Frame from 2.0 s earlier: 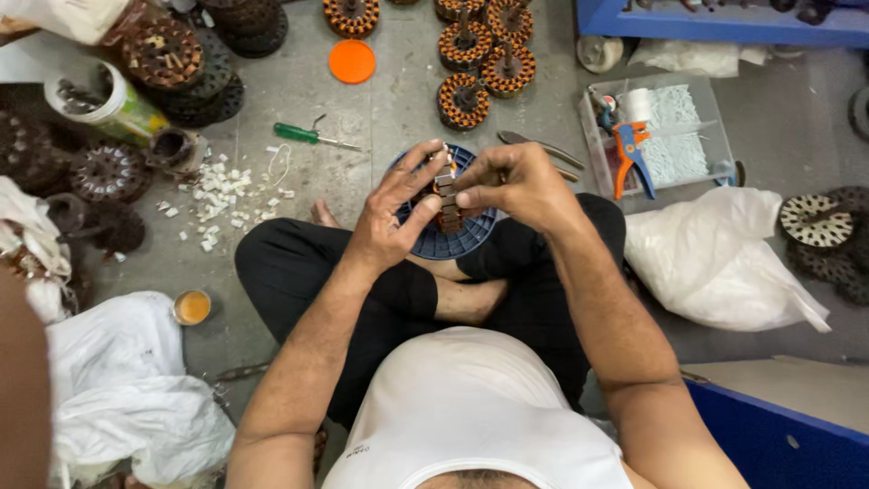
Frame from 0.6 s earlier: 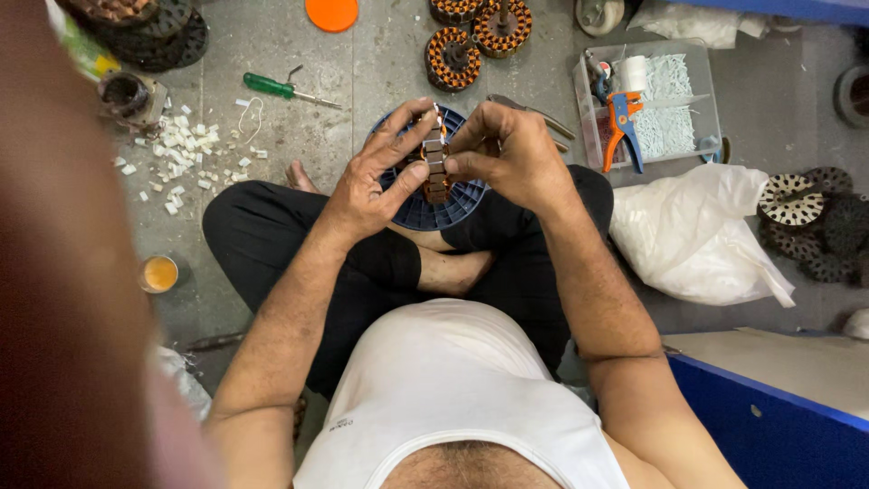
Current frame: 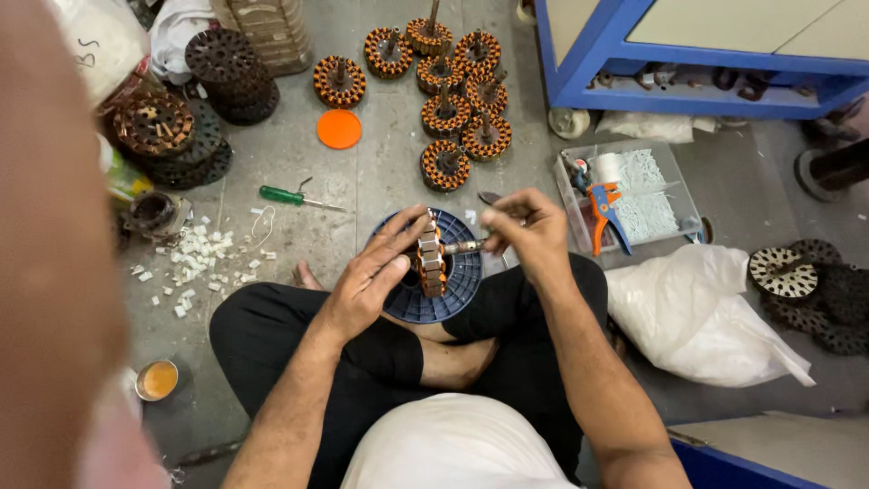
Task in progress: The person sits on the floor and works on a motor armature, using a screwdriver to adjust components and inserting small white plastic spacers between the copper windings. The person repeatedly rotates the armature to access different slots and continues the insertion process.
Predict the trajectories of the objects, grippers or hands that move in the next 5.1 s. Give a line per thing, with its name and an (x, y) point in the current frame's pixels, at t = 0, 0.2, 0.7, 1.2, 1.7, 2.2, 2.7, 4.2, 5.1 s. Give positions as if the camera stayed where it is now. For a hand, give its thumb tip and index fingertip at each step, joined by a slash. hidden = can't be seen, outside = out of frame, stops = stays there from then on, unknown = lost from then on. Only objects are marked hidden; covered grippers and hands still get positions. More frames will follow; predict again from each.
copper-wound motor armature: (430, 255) (427, 258) (429, 242) (423, 233) (428, 239) stops
green-handled screwdriver: hidden (487, 230) (487, 215) (515, 196) (490, 247) (468, 250) (466, 261) (520, 254) (482, 276)
left hand: (406, 263)/(424, 223) (406, 264)/(424, 222) (447, 289)/(419, 191) (447, 282)/(416, 200) (448, 292)/(423, 210) (449, 292)/(425, 211) (451, 291)/(427, 209) (448, 298)/(420, 207) (451, 282)/(414, 197)
right hand: (487, 214)/(494, 209) (493, 208)/(500, 204) (484, 223)/(490, 223) (499, 206)/(512, 191) (462, 258)/(482, 231) (445, 261)/(462, 225) (445, 266)/(457, 242) (487, 262)/(512, 241) (452, 272)/(478, 252)

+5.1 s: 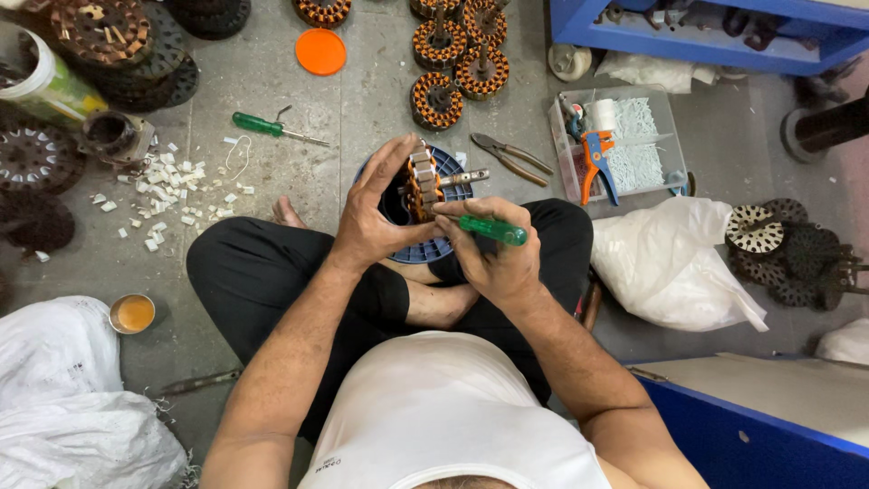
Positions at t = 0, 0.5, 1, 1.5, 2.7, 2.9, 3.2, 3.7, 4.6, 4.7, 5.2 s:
copper-wound motor armature: (424, 183) (422, 185) (423, 175) (418, 191) (420, 194) (418, 192) (419, 194) (417, 196) (408, 200) (410, 198) (419, 190)
green-handled screwdriver: (481, 227) (466, 207) (397, 203) (443, 170) (497, 188) (499, 176) (501, 220) (494, 204) (401, 166) (372, 176) (495, 149)
left hand: (445, 233)/(410, 138) (443, 239)/(411, 143) (439, 238)/(414, 145) (425, 225)/(409, 146) (403, 198)/(409, 151) (401, 198)/(409, 152) (402, 200)/(410, 154) (403, 199)/(410, 153) (438, 226)/(410, 150) (436, 223)/(413, 153) (437, 238)/(400, 159)
right hand: (448, 222)/(479, 201) (436, 208)/(461, 181) (414, 212)/(404, 181) (429, 194)/(440, 168) (451, 196)/(482, 175) (452, 193)/(484, 170) (450, 209)/(477, 206) (446, 201)/(474, 193) (402, 189)/(407, 157) (393, 189)/(394, 164) (448, 169)/(471, 140)

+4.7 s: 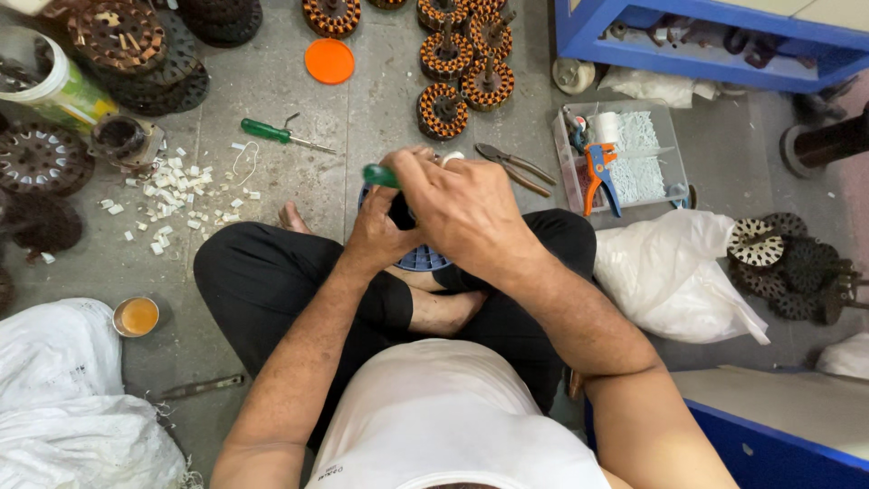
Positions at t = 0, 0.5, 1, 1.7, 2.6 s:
green-handled screwdriver: (386, 178) (506, 153) (485, 166) (494, 171) (498, 139)
left hand: (446, 226)/(425, 157) (448, 241)/(413, 162) (449, 245)/(419, 195) (444, 245)/(417, 199) (441, 247)/(417, 201)
right hand: (405, 192)/(408, 167) (459, 172)/(483, 144) (452, 184)/(473, 152) (450, 188)/(476, 161) (458, 173)/(483, 130)

